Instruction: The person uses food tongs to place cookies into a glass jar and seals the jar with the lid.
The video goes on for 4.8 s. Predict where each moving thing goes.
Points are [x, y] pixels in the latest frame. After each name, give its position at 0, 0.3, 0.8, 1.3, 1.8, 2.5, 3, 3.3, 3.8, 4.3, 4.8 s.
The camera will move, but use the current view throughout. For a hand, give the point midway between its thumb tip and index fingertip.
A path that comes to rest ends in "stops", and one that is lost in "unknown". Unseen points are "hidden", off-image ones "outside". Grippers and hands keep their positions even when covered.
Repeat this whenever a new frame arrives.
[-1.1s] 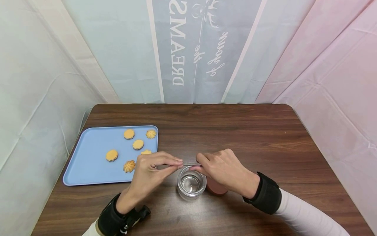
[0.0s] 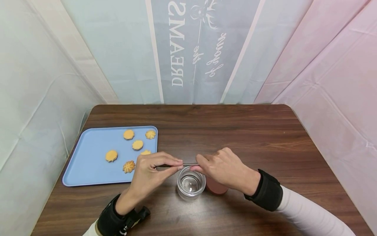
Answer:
metal food tongs: [191, 165] [191, 164] [191, 164] [196, 161] [200, 157] [200, 156] [200, 155] [200, 155] [200, 153] [199, 151] [196, 150]
left hand: [183, 169] [183, 169] [184, 161] [165, 145] [160, 154] [172, 173] [181, 182] [184, 184] [189, 186] [192, 186] [194, 186]
right hand: [204, 171] [204, 171] [205, 170] [210, 168] [213, 164] [214, 163] [213, 162] [213, 162] [213, 161] [211, 158] [209, 156]

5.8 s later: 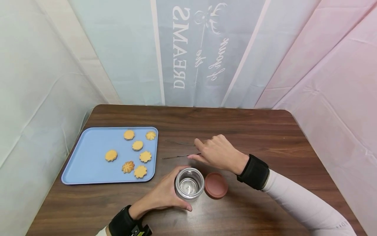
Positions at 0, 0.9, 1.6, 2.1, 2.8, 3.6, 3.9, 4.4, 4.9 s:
metal food tongs: [190, 150] [181, 154] [174, 156] [168, 159] [163, 160] stops
right hand: [200, 156] [188, 159] [181, 159] [175, 161] [168, 162] stops

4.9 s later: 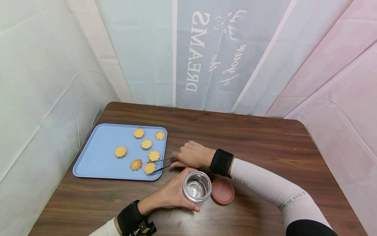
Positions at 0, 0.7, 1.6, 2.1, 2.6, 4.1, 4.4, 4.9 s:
metal food tongs: [172, 161] [174, 159] [180, 156] [187, 153] [193, 154] [216, 161] [220, 165] [225, 176]
yellow flower-shaped cookie: [150, 168] [151, 165] [156, 161] [162, 156] [168, 156] [188, 161] [191, 165] [195, 176]
right hand: [178, 165] [180, 163] [187, 160] [194, 158] [201, 159] [227, 167] [231, 172] [236, 184]

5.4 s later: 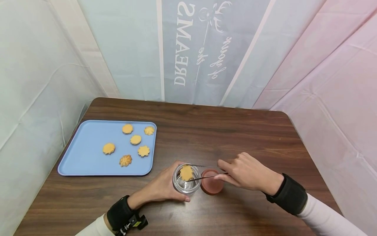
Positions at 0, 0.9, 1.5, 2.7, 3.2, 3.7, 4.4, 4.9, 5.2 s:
metal food tongs: [216, 171] [213, 165] [206, 150] [193, 143] [186, 143] [181, 144] [174, 147] [171, 147] [169, 148]
yellow flower-shaped cookie: [187, 173] [189, 180] stops
right hand: [226, 178] [223, 172] [215, 157] [200, 148] [194, 149] [189, 149] [181, 152] [178, 152] [176, 152]

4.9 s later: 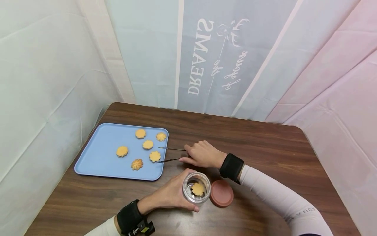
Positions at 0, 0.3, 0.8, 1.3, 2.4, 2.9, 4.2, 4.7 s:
yellow flower-shaped cookie: [155, 157] [155, 157] [155, 157] [155, 157] [155, 156] [155, 156] [158, 154] [162, 153]
right hand: [188, 159] [186, 159] [182, 160] [180, 160] [181, 160] [181, 161] [186, 159] [190, 158]

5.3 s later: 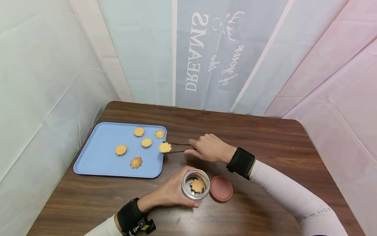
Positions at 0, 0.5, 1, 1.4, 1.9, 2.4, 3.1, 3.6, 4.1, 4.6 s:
metal food tongs: [188, 147] [196, 149] [202, 150] [209, 151] [215, 155] [222, 159] [227, 169] [229, 180] [228, 179] [226, 174]
yellow flower-shaped cookie: [165, 147] [172, 148] [178, 149] [184, 149] [190, 152] [195, 157] [199, 168] [199, 180] [193, 183] [193, 183]
right hand: [194, 153] [203, 154] [210, 156] [217, 158] [224, 161] [231, 166] [238, 177] [239, 186] [239, 185] [236, 181]

